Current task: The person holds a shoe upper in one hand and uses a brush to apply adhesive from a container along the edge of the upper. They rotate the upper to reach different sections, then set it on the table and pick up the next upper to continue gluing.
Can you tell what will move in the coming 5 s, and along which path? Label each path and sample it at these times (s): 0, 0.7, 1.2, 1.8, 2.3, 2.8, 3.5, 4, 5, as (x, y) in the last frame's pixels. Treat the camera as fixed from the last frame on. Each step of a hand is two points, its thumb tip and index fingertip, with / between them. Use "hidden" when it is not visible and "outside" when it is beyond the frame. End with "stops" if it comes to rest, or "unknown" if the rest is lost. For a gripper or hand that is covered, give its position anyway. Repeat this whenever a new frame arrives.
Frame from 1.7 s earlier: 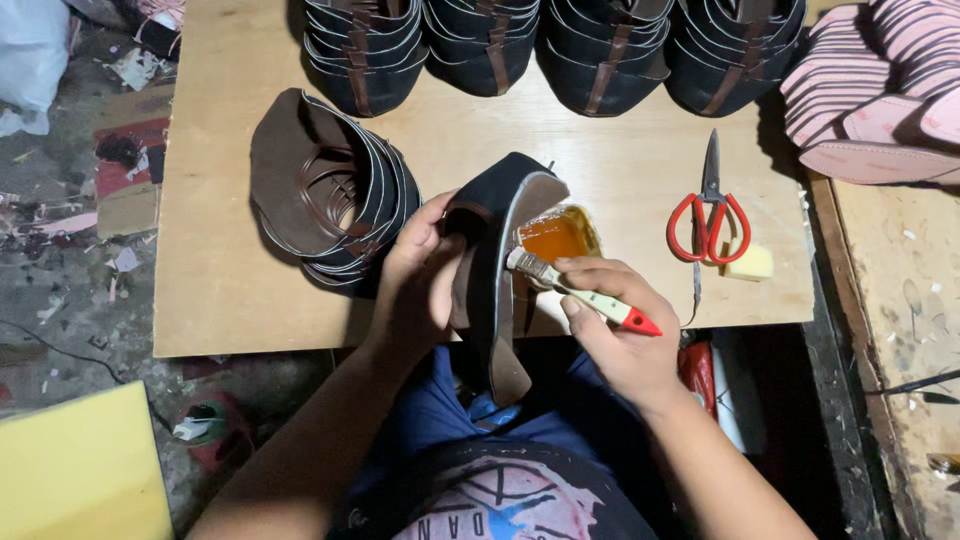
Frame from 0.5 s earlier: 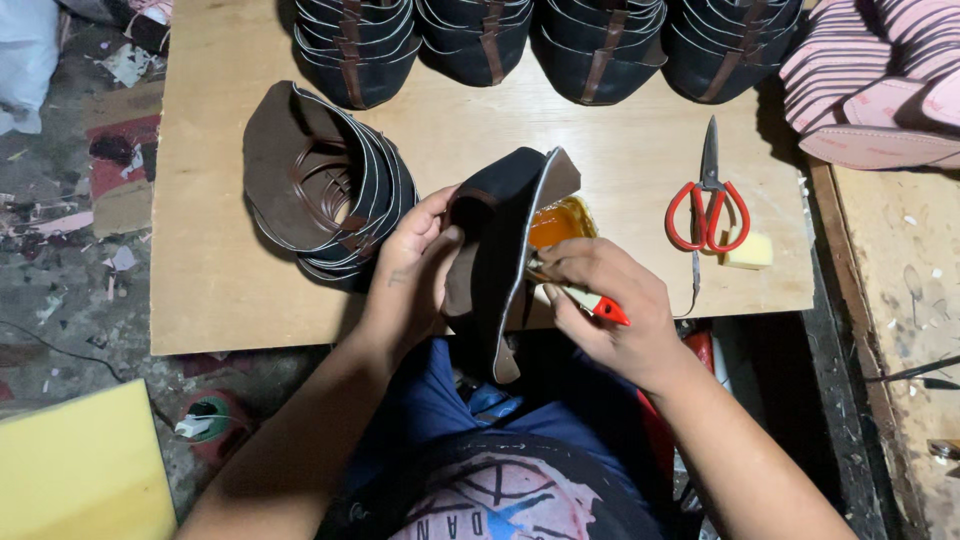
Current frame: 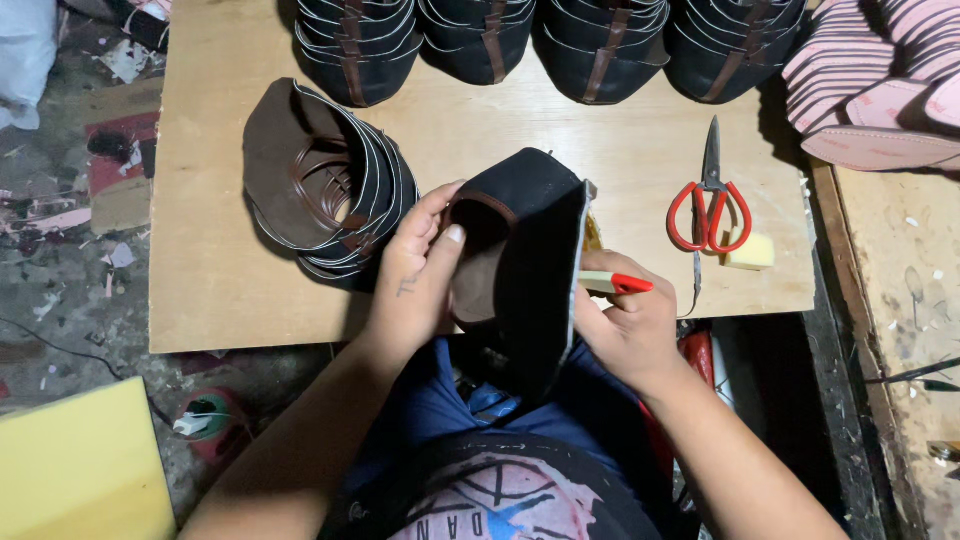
black shoe upper with brown lining: (525, 270) (546, 266) (432, 275) (497, 263) (510, 283) (492, 303) (482, 319) (481, 357) (477, 332)
glue brush with red-tipped handle: (597, 280) (649, 288) (592, 231) (608, 268) (598, 270) (586, 280) (578, 290) (586, 297) (592, 297)
left hand: (461, 231)/(469, 184) (455, 222)/(459, 193) (444, 240)/(451, 230) (467, 241)/(472, 222) (477, 240)/(479, 219) (441, 214)/(460, 205) (437, 234)/(460, 212) (482, 330)/(485, 293) (484, 328)/(482, 284)
right hand: (571, 284)/(575, 265) (576, 293)/(573, 269) (575, 240)/(586, 227) (591, 273)/(587, 258) (569, 279)/(573, 261) (561, 291)/(561, 275) (556, 298)/(558, 285) (564, 308)/(567, 290) (574, 306)/(575, 291)

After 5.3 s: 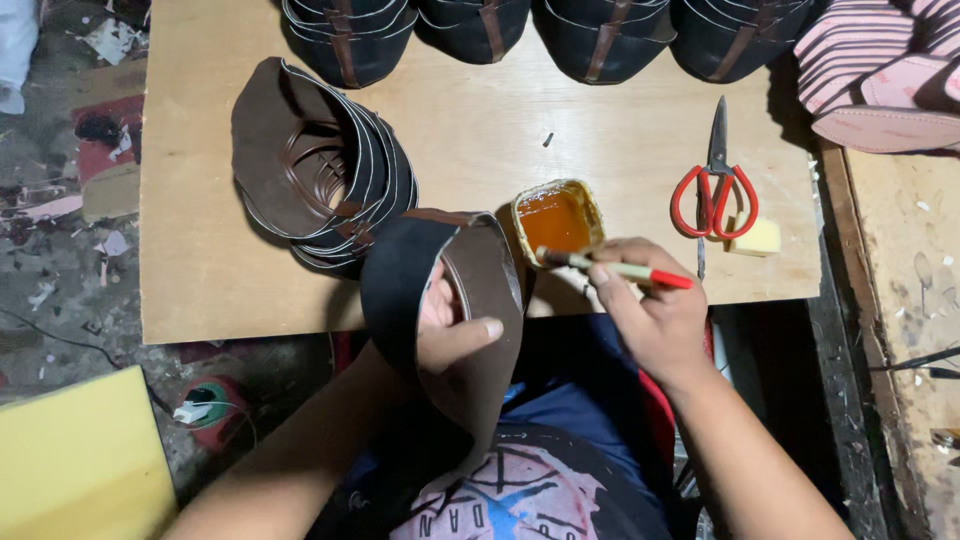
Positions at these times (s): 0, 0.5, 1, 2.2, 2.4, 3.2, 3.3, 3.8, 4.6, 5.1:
black shoe upper with brown lining: (447, 322) (493, 289) (453, 289) (432, 260) (435, 272) (447, 315) (443, 313) (435, 331) (464, 360) (451, 372)
glue brush with red-tipped handle: (612, 268) (611, 237) (629, 264) (597, 303) (607, 294) (585, 235) (580, 231) (619, 262) (611, 260) (625, 273)
left hand: (487, 322)/(489, 257) (477, 291)/(489, 250) (482, 280)/(476, 244) (477, 263)/(470, 215) (483, 285)/(477, 230) (447, 263)/(451, 214) (427, 257)/(436, 204) (455, 259)/(482, 238) (491, 287)/(524, 278) (475, 305)/(500, 292)
right hand: (592, 278)/(595, 265) (600, 246)/(608, 232) (624, 261)/(617, 254) (585, 308)/(584, 296) (592, 298)/(591, 282) (570, 240)/(578, 225) (564, 236)/(573, 221) (607, 268)/(611, 251) (603, 270)/(603, 254) (612, 280)/(611, 269)

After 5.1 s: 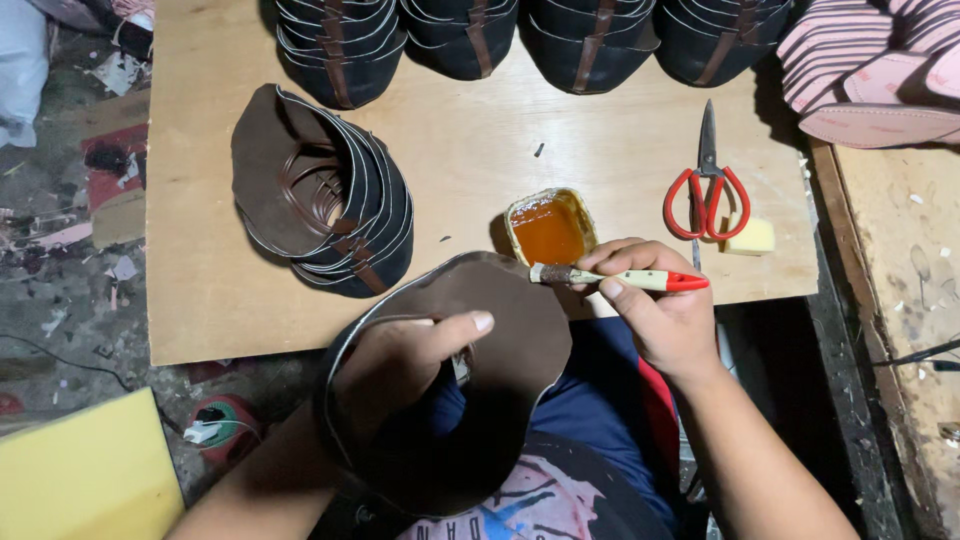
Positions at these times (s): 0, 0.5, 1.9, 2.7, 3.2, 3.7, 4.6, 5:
black shoe upper with brown lining: (450, 382) (442, 375) (458, 357) (454, 358) (451, 361) (456, 351) (468, 345) (470, 358)
glue brush with red-tipped handle: (618, 278) (606, 270) (627, 253) (614, 266) (619, 277) (623, 260) (618, 274) (608, 283)
left hand: (471, 316)/(496, 302) (454, 305)/(483, 280) (486, 318)/(505, 277) (467, 306)/(488, 274) (475, 326)/(511, 339) (492, 337)/(491, 337) (494, 324)/(491, 313) (492, 336)/(500, 319)
right hand: (606, 286)/(604, 274) (603, 279)/(601, 266) (613, 256)/(612, 245) (600, 269)/(600, 263) (610, 273)/(608, 269) (613, 254)/(609, 254) (603, 282)/(604, 270) (592, 291)/(593, 278)

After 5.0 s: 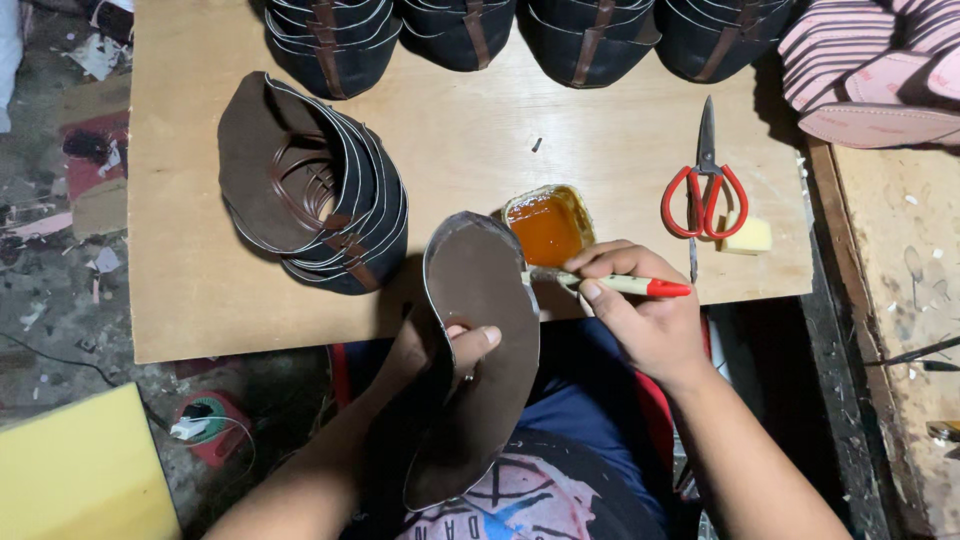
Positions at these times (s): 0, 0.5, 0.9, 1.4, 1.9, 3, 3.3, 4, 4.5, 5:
black shoe upper with brown lining: (465, 357) (453, 346) (449, 316) (468, 319) (449, 295) (453, 303) (449, 307) (575, 341) (498, 304) (413, 288)
glue brush with red-tipped handle: (606, 282) (579, 227) (630, 255) (619, 251) (607, 284) (586, 283) (598, 290) (567, 220) (604, 241) (599, 246)
left hand: (488, 335)/(495, 317) (479, 328)/(478, 327) (487, 309)/(492, 320) (497, 293)/(497, 297) (481, 278)/(477, 292) (470, 275)/(468, 286) (471, 273)/(469, 301) (527, 300)/(544, 257) (464, 274)/(477, 251) (446, 257)/(461, 269)
right hand: (590, 290)/(591, 277) (563, 239)/(572, 224) (612, 257)/(610, 248) (605, 259)/(610, 247) (591, 286)/(595, 278) (571, 291)/(573, 276) (581, 297)/(582, 285) (602, 231)/(573, 221) (581, 254)/(583, 224) (584, 257)/(588, 232)

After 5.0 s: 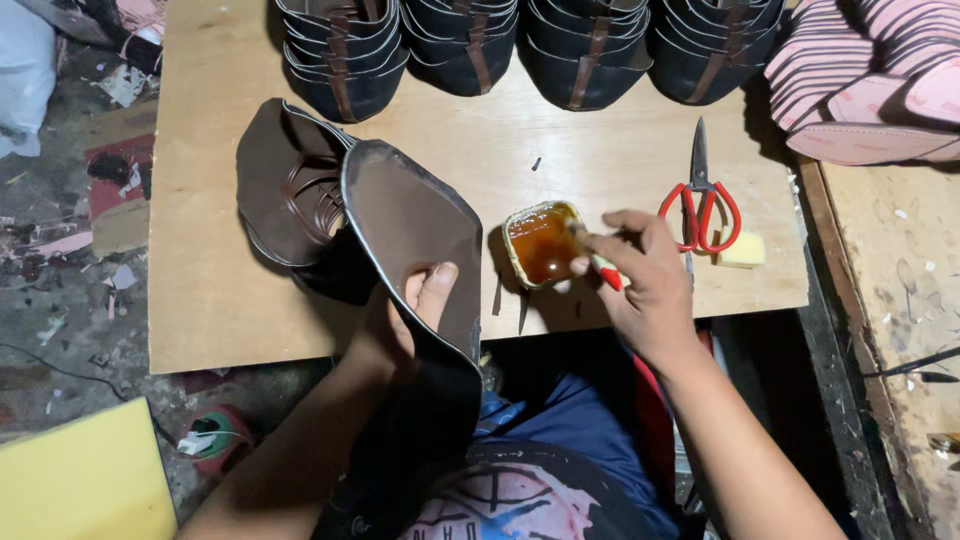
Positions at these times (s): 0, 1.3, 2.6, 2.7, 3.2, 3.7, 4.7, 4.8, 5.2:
black shoe upper with brown lining: (417, 300) (449, 278) (471, 344) (473, 342) (436, 301) (391, 268) (455, 135) (399, 85) (269, 108)
glue brush with red-tipped handle: (595, 258) (596, 281) (566, 334) (571, 318) (617, 249) stops
left hand: (449, 270)/(464, 281) (488, 263)/(503, 256) (484, 281)/(490, 266) (489, 281)/(494, 267) (462, 269)/(472, 280) (446, 232)/(452, 260) (462, 280)/(444, 233) (390, 237)/(381, 196) (223, 202)/(230, 180)
right hand: (583, 270)/(586, 246) (566, 290)/(568, 271) (538, 341)/(538, 321) (553, 321)/(554, 301) (640, 248)/(620, 263) (516, 393)/(527, 315) (503, 310)/(485, 268) (499, 321)/(490, 275) (528, 360)/(530, 335)

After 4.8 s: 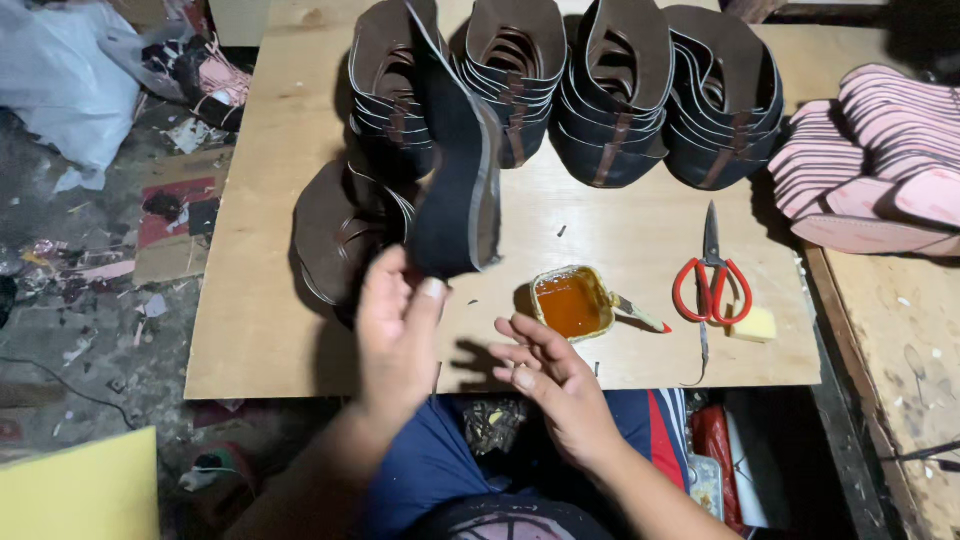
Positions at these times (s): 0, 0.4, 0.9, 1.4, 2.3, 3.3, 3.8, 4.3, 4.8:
black shoe upper with brown lining: (453, 158) (337, 168) (330, 181) (261, 55) (323, 14) hidden hidden hidden hidden
black shoe upper with brown lining: (345, 237) (345, 237) (345, 237) (345, 237) (345, 237) (345, 237) (345, 237) (453, 253) (502, 379)
left hand: (430, 285)/(426, 249) (285, 244)/(294, 225) (285, 255)/(297, 238) (240, 100)/(248, 90) (285, 3)/(297, 6) (277, 176)/(254, 169) (341, 261)/(313, 254) (431, 330)/(407, 323) (453, 388)/(443, 350)
right hand: (522, 372)/(514, 329) (544, 417)/(547, 392) (632, 344)/(632, 319) (653, 298)/(631, 279) (644, 309)/(633, 304) (688, 255)/(675, 241) (668, 411)/(661, 398) (560, 358)/(563, 308) (555, 377)/(557, 378)

